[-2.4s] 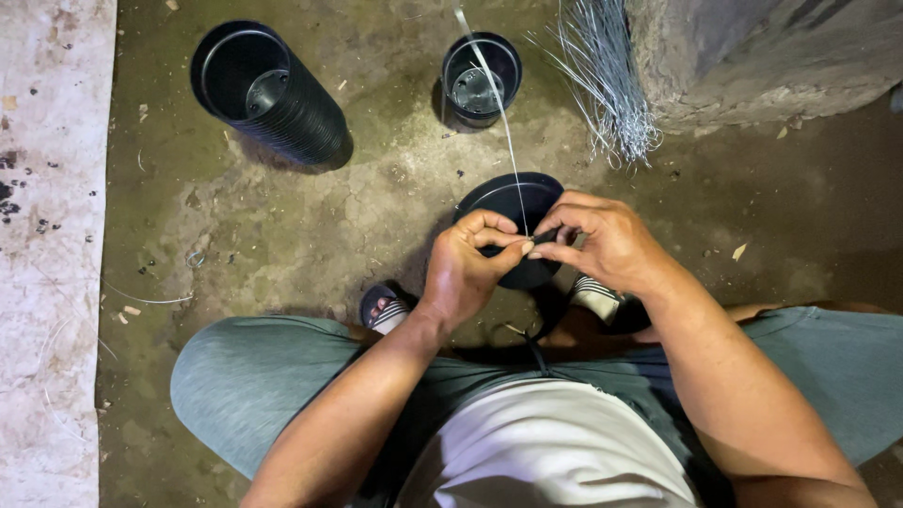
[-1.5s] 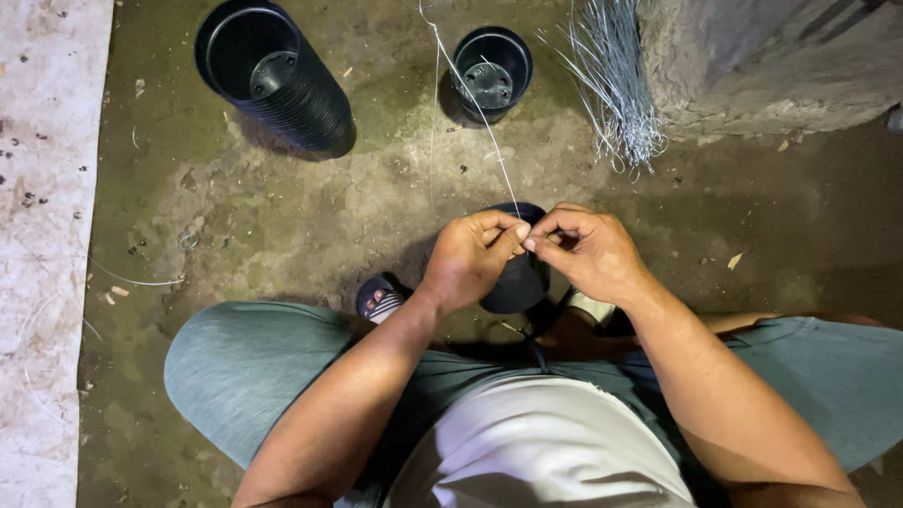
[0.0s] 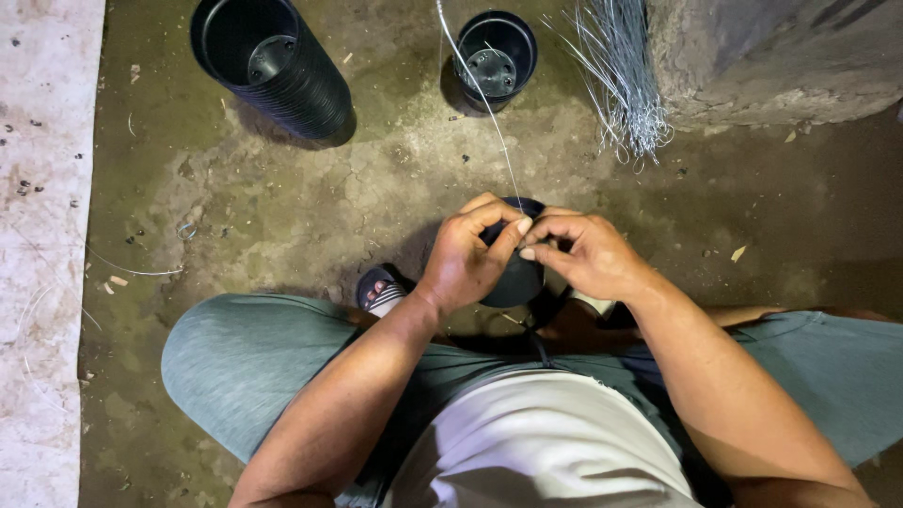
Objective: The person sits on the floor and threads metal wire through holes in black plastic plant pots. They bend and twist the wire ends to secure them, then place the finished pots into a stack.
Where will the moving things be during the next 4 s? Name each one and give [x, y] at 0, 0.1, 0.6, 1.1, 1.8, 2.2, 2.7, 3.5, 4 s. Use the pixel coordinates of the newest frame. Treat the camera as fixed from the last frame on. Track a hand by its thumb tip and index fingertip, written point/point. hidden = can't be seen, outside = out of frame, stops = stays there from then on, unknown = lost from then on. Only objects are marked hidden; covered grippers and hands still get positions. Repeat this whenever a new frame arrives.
black plastic plant pot: [512, 265] [508, 261] [502, 203] [495, 202] [499, 178] [500, 180] [487, 213] [481, 215] [494, 186]
thin metal wire hanger: [490, 113] [485, 110] [436, 146] [438, 153] [453, 161] [447, 156] [485, 173] [466, 171] [457, 148]
left hand: [523, 226]/[523, 227] [526, 229]/[526, 229] [382, 113]/[364, 72] [414, 120]/[421, 99] [447, 145]/[451, 118] [436, 136]/[445, 111] [491, 163]/[504, 141] [465, 158]/[475, 133] [453, 134]/[404, 55]
right hand: [525, 255]/[526, 245] [526, 258]/[526, 249] [523, 246]/[527, 237] [521, 243]/[522, 235] [514, 230]/[513, 223] [513, 229]/[513, 222] [508, 260]/[501, 231] [504, 259]/[493, 244] [514, 234]/[506, 221]

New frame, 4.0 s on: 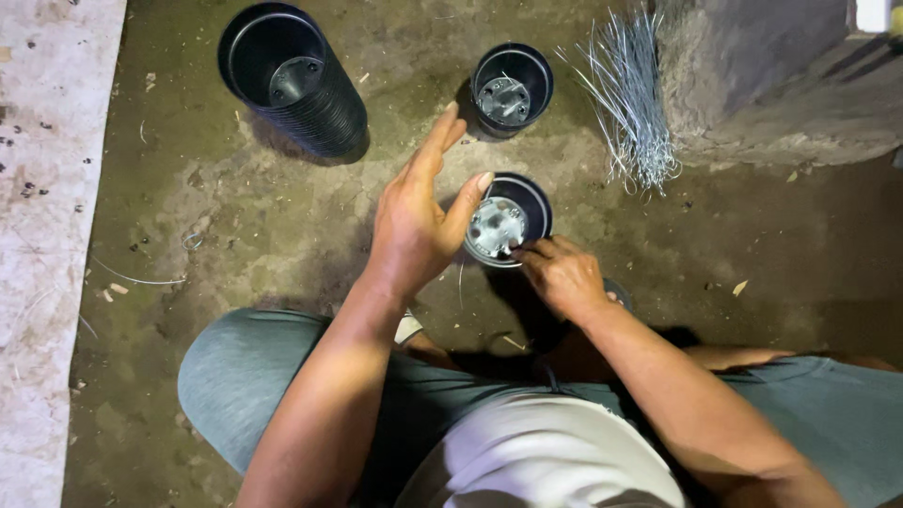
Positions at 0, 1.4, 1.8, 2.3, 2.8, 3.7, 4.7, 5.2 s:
black plastic plant pot: [506, 220] [518, 82] [505, 98] stops
thin metal wire hanger: [490, 195] [505, 68] stops
thin metal wire hanger: hidden hidden hidden hidden hidden hidden [618, 195] [585, 260]
left hand: [485, 179]/[444, 102] [490, 206]/[485, 160] [531, 306]/[523, 306] [528, 334]/[524, 333] [537, 324]/[531, 321] [533, 340]/[532, 326] [498, 309]/[506, 282] [554, 295]/[548, 281]
right hand: [524, 268]/[517, 255] [514, 130]/[518, 107] [392, 219]/[382, 208] unknown

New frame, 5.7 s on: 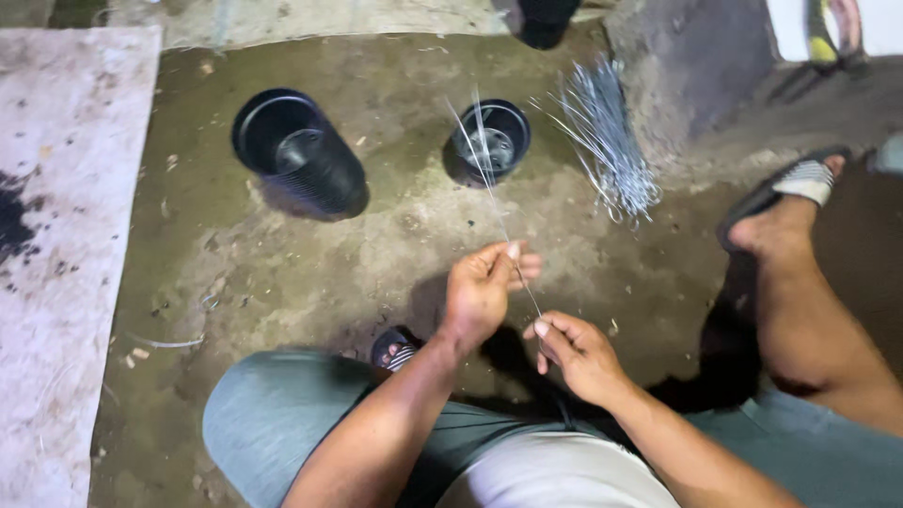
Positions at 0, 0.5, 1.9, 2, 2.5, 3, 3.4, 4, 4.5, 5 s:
thin metal wire hanger: [505, 233] [483, 253] [561, 276] [561, 277] [559, 278] [562, 285] [562, 287] [464, 317] [547, 276] [534, 285]
left hand: [513, 249]/[529, 242] [466, 219]/[481, 208] [563, 285]/[570, 285] [563, 284]/[570, 284] [560, 286]/[567, 281] [563, 292]/[569, 290] [562, 295]/[565, 290] [562, 307]/[568, 300] [543, 282]/[554, 265] [521, 300]/[520, 287]
right hand: [540, 327]/[529, 341] [524, 358]/[515, 366] [575, 266]/[573, 266] [576, 265]/[573, 266] [572, 271]/[569, 270] [578, 281]/[574, 277] [578, 284]/[574, 281] [579, 307]/[582, 293] [562, 270]/[572, 269] [633, 269]/[653, 226]

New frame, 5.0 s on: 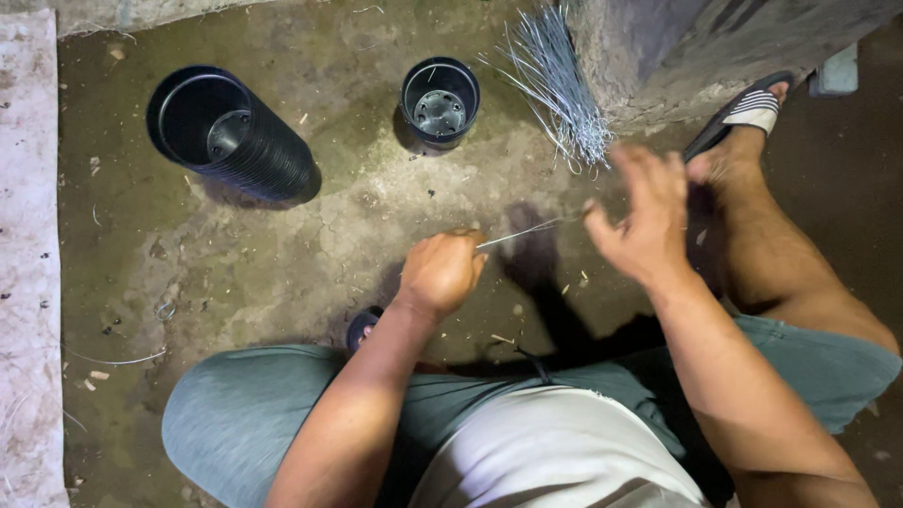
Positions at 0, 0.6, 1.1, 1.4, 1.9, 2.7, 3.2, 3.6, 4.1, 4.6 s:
thin metal wire hanger: [494, 241] [509, 224] [513, 242] [508, 257] [489, 248] [477, 241] [504, 236] [495, 248] [453, 218] [499, 195]
left hand: [482, 258]/[480, 245] [481, 213]/[473, 195] [483, 210]/[485, 190] [479, 208]/[483, 186] [476, 204]/[485, 186] [473, 200]/[481, 178] [470, 189]/[480, 174] [469, 192]/[487, 177] [395, 153]/[404, 136] [421, 157]/[412, 135]
right hand: [590, 210]/[605, 162] [534, 235]/[529, 239] [518, 231]/[510, 233] [511, 218]/[505, 223] [518, 213]/[517, 219] [503, 218]/[505, 224] [511, 215]/[503, 224] [512, 201]/[500, 206] [536, 292]/[523, 291] [533, 308]/[527, 298]

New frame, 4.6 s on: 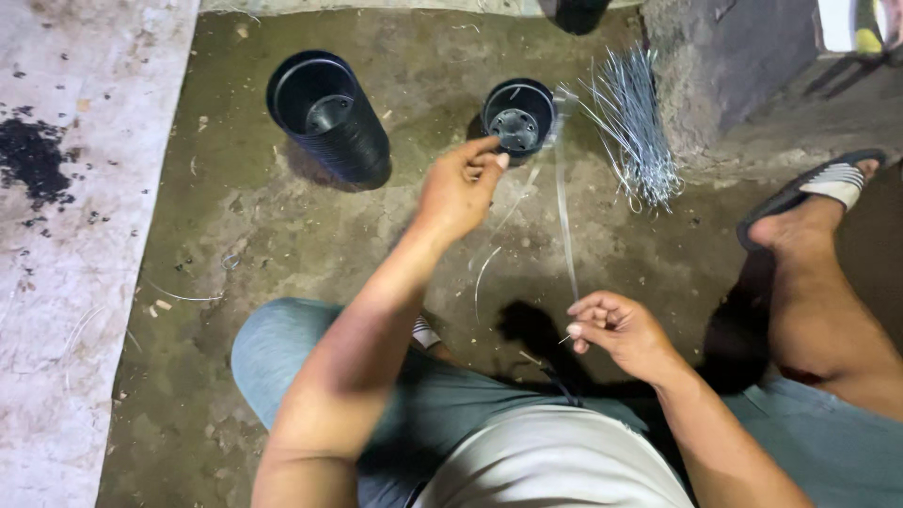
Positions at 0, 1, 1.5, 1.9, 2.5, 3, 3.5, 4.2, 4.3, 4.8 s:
black plastic plant pot: [312, 95] [312, 91] [285, 46] [506, 181] [579, 297] [581, 283] [567, 287] [549, 266] [552, 272] [566, 310]
thin metal wire hanger: [563, 212] [607, 263] [690, 220] [819, 152] [657, 216] [677, 197] [641, 231] [588, 269] [580, 271] [586, 180]
left hand: [502, 160]/[497, 140] [336, 127]/[330, 124] [333, 85]/[328, 81] [470, 151]/[476, 145] [562, 285]/[571, 268] [552, 284]/[557, 275] [557, 267]/[564, 258] [559, 276]/[561, 264] [563, 279]/[564, 267] [569, 279]/[566, 271]
right hand: [576, 327]/[571, 317] [567, 345]/[560, 342] [577, 309]/[569, 299] [623, 263]/[624, 242] [609, 259]/[604, 235] [621, 254]/[614, 235] [600, 269]/[601, 249] [588, 276]/[587, 252] [583, 277]/[584, 252] [570, 288]/[580, 253]

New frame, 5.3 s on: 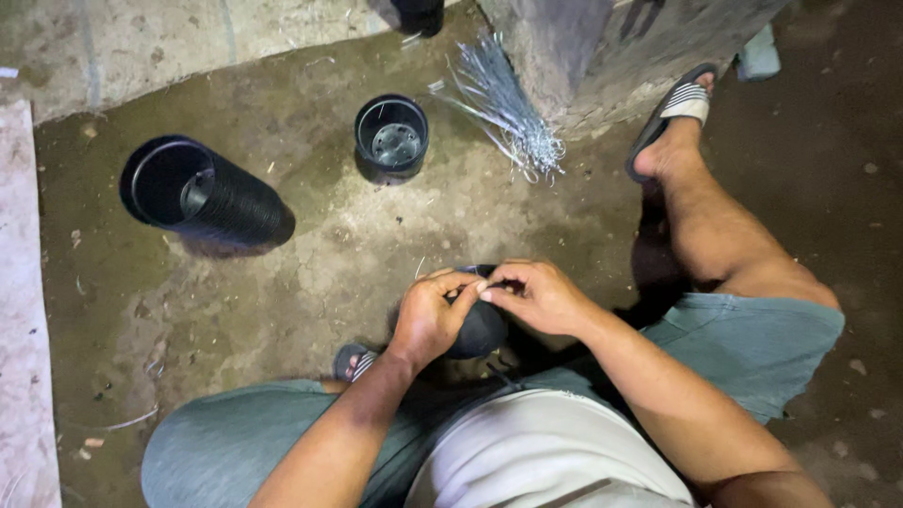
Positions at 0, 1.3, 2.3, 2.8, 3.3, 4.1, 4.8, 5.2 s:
black plastic plant pot: [477, 316] [487, 321] [475, 329] [481, 347] [487, 351] [480, 356] [466, 343] [462, 339]
thin metal wire hanger: [483, 279] [437, 201] [449, 207] [475, 241] [483, 231] [486, 255] [449, 188] [453, 186]
left hand: [479, 286]/[480, 281] [489, 297]/[483, 285] [477, 288]/[477, 286] [489, 295]/[485, 291] [493, 298]/[491, 292] [493, 300]/[490, 293] [476, 284]/[473, 279] [471, 280]/[467, 275]
right hand: [485, 294]/[488, 285] [499, 296]/[492, 283] [496, 307]/[493, 305] [486, 306]/[496, 300] [504, 331]/[492, 315] [499, 341]/[505, 336] [523, 309]/[536, 293] [580, 251]/[582, 241]

